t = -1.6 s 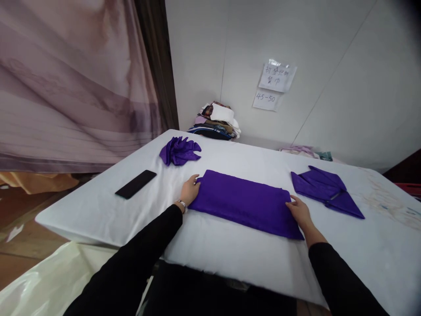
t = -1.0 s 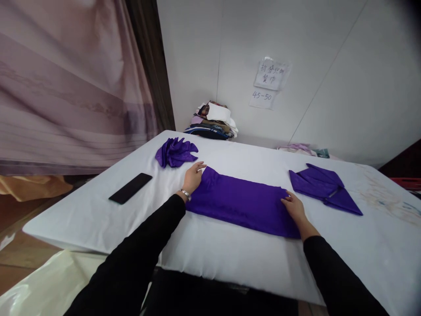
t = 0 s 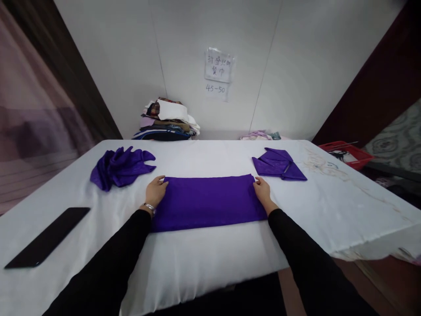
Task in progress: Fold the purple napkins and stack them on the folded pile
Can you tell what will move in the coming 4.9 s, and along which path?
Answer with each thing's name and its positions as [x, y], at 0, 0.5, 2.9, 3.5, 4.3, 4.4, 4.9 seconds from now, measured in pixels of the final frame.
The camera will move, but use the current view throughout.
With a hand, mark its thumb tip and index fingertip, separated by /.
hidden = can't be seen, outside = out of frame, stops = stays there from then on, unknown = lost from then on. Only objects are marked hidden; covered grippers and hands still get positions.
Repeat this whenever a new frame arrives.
left hand: [168, 182]/[167, 177] [170, 181]/[169, 177] [163, 207]/[162, 196] [188, 189]/[181, 180] [214, 185]/[206, 177] [200, 183]/[191, 175] [167, 185]/[160, 180]
right hand: [256, 183]/[255, 177] [257, 184]/[256, 179] [250, 204]/[251, 194] [220, 187]/[224, 178] [238, 182]/[243, 175] unknown

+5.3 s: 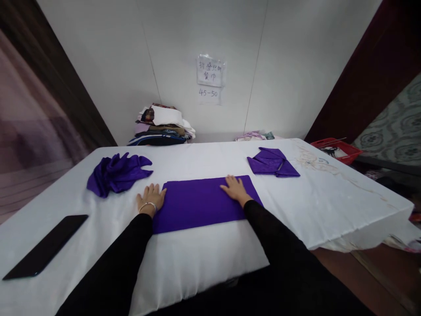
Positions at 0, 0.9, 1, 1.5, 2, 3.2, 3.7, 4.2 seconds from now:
purple napkin: [205, 202] [214, 203] [213, 204] [216, 204] [211, 202] stops
left hand: [164, 190]/[158, 185] [173, 193]/[165, 187] [164, 194]/[157, 190] [181, 189]/[176, 182] [189, 191]/[183, 183] [180, 208]/[171, 198] [160, 212]/[153, 203] [162, 212]/[157, 207]
right hand: [221, 186]/[225, 178] [242, 185]/[246, 178] [242, 185]/[246, 178] [243, 185]/[245, 178] [221, 191]/[225, 182] [249, 202]/[249, 192] [178, 226]/[182, 207] [256, 208]/[256, 197]

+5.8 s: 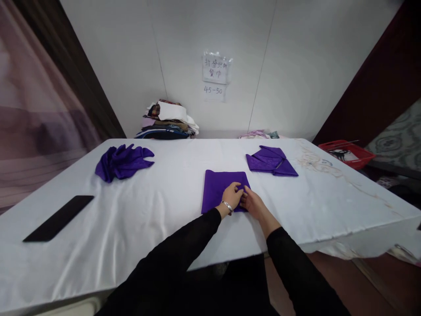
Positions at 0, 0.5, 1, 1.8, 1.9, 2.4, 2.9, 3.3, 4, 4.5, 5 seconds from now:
purple napkin: [224, 189] [226, 187] [230, 190] [231, 190] [231, 189] [230, 189] [230, 189] [231, 190] [232, 190] [230, 191] [227, 191]
left hand: [242, 191]/[241, 184] [236, 197]/[237, 188] [230, 203]/[230, 193] [228, 203]/[225, 193] unknown
right hand: [244, 187]/[239, 188] [241, 189]/[239, 185] [246, 194]/[243, 186] [254, 204]/[256, 190] [255, 205]/[257, 191] [257, 206]/[256, 194] [257, 205]/[256, 194] [259, 207]/[256, 195] [199, 197]/[201, 188] [199, 181]/[202, 172] unknown

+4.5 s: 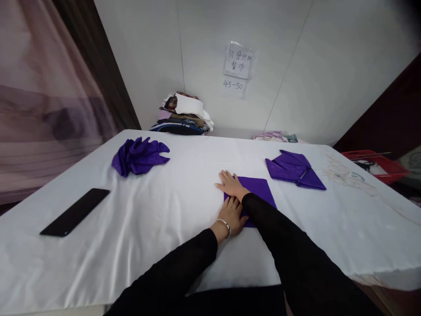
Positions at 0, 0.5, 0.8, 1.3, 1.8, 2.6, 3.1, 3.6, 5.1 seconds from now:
left hand: [248, 217]/[244, 200] [253, 233]/[244, 209] [249, 244]/[246, 221] [239, 206]/[230, 192] [239, 207]/[230, 192] [239, 206]/[230, 191] [223, 182]/[224, 177] [234, 185]/[231, 179] [243, 211]/[237, 197]

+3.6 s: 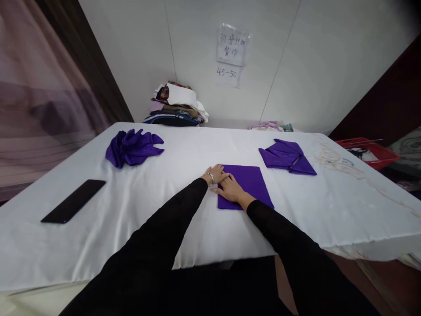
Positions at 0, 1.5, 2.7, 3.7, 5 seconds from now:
left hand: [227, 174]/[225, 168] [236, 197]/[231, 185] [234, 197]/[228, 183] [243, 216]/[237, 195] [208, 185]/[211, 189]
right hand: [213, 190]/[214, 177] [245, 217]/[249, 197] [259, 219]/[258, 202] unknown

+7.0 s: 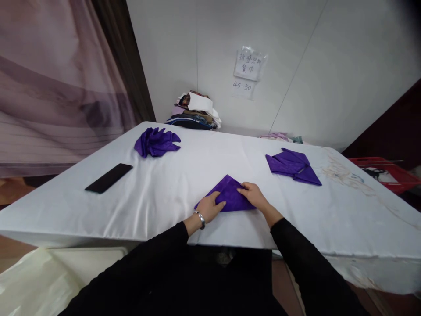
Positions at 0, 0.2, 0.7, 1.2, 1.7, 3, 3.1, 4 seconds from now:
left hand: [224, 202]/[221, 196] [213, 201]/[212, 191] [205, 203]/[206, 193] [203, 202]/[206, 193] [202, 202]/[205, 194] [239, 203]/[235, 186] [238, 204]/[232, 187] [237, 204]/[232, 188]
right hand: [238, 189]/[238, 191] [233, 185]/[234, 187] [232, 182]/[234, 184] [231, 180]/[235, 183] [229, 180]/[234, 183] [229, 177]/[231, 171] [229, 177]/[231, 171] [238, 183]/[239, 175]

